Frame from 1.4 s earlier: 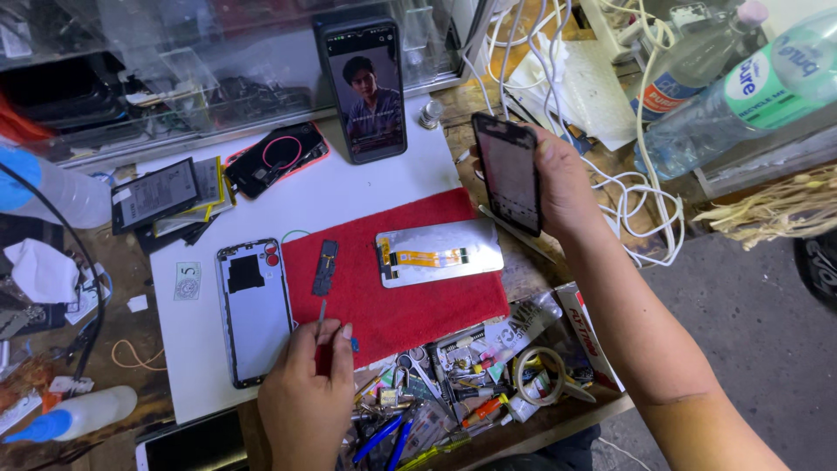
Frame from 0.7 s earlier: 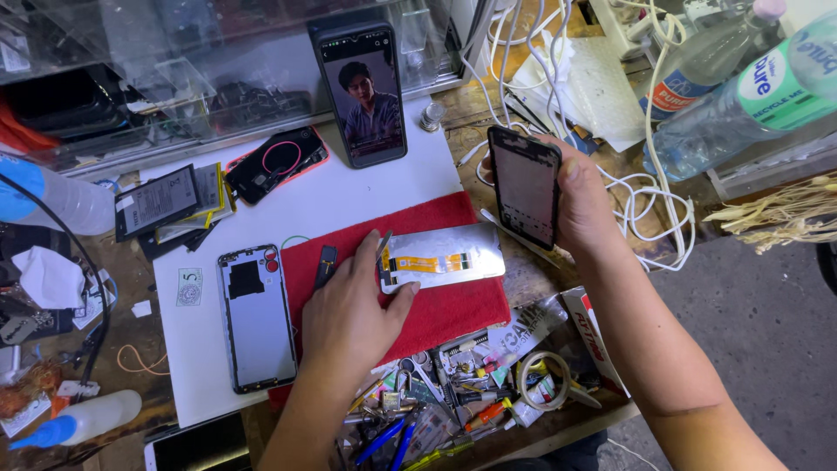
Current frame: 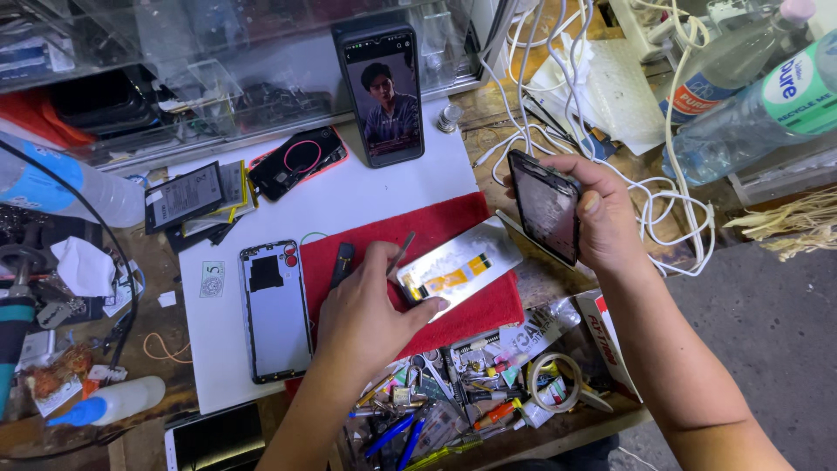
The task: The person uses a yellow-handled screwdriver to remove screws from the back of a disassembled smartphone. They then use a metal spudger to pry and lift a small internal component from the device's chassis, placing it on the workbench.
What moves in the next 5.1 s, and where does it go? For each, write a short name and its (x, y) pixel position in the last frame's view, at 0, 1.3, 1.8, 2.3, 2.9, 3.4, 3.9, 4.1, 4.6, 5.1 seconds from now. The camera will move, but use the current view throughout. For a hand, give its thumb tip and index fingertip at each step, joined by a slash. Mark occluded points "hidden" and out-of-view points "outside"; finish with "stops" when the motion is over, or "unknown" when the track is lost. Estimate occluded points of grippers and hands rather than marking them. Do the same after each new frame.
black phone chassis with battery: (545, 207) (449, 248) stops
silver display panel with orange flex cable: (458, 268) (376, 366) (160, 304) hidden hidden hidden hidden hidden hidden hidden
metal spudger: (399, 255) (265, 438) outside hidden hidden hidden (361, 455) (363, 466) (362, 458) (368, 453)
small blue circuit board: (361, 331) (361, 331) (361, 331) (361, 331) (361, 331) (361, 331) (361, 331) (361, 331) (361, 331) (381, 328)
left hand: (439, 304)/(395, 252) (317, 434)/(299, 413) (47, 442)/(43, 422) unknown
right hand: (595, 202)/(537, 164) (429, 349)/(418, 287) (530, 282)/(529, 266) (524, 276)/(528, 269) (526, 281)/(529, 277) (523, 327)/(529, 313) unknown

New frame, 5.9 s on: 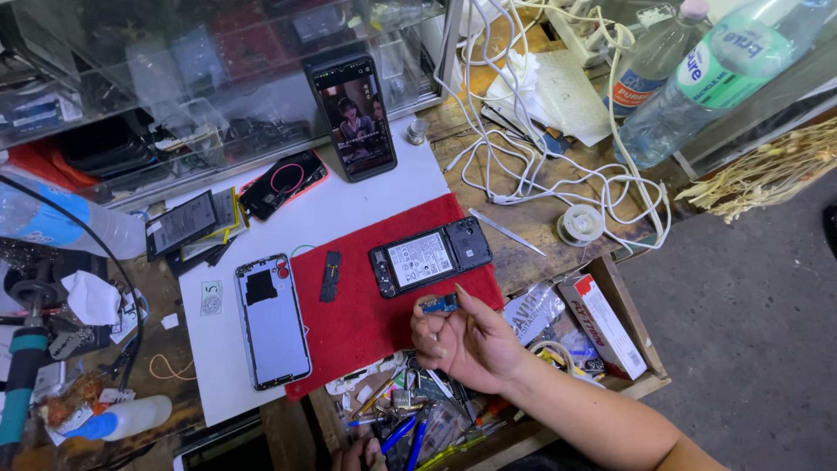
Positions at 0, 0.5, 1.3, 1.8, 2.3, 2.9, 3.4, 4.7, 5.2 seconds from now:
metal spudger: hidden hidden hidden hidden hidden hidden (364, 311) (363, 321) (376, 326)
small blue circuit board: (441, 305) (446, 303) (454, 330) (443, 323) (445, 323) (447, 307) (429, 289) (449, 310) (447, 310)
left hand: (372, 438)/(365, 435) (369, 434)/(362, 431) (369, 426)/(361, 427) (369, 431)/(361, 429) (366, 439)/(366, 449) (350, 443)/(370, 432) (359, 304)/(375, 291) (394, 314)/(387, 307) (418, 316)/(401, 307)
right hand: (464, 286)/(421, 312) (477, 286)/(436, 313) (491, 316)/(447, 337) (471, 311)/(445, 322) (474, 321)/(456, 317) (463, 327)/(453, 299) (449, 293)/(435, 274) (461, 307)/(446, 285) (458, 308)/(445, 285)

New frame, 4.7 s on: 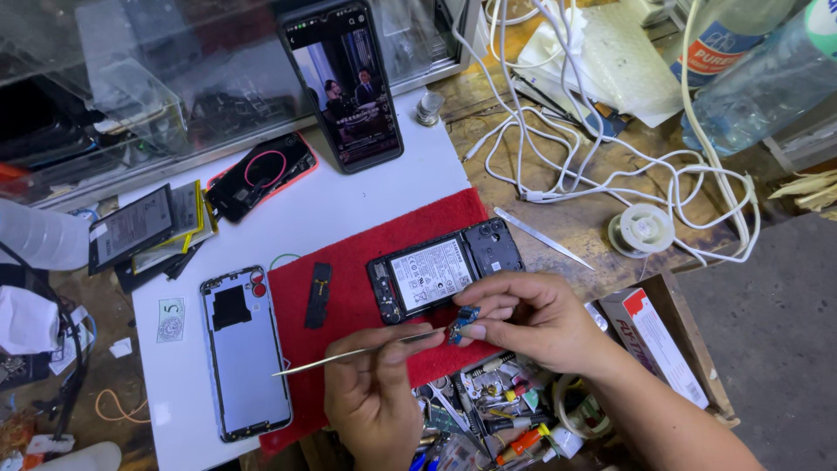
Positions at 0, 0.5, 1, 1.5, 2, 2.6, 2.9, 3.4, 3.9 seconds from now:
metal spudger: (356, 353) (372, 357) (379, 362) (379, 364) (381, 363) (382, 366) (376, 372) (379, 371) (385, 373)
left hand: (396, 344)/(387, 333) (428, 344)/(405, 333) (430, 344)/(410, 334) (429, 342)/(412, 335) (432, 340)/(412, 335) (431, 341)/(410, 334) (431, 346)/(406, 340) (434, 343)/(410, 338) (436, 342)/(413, 337)

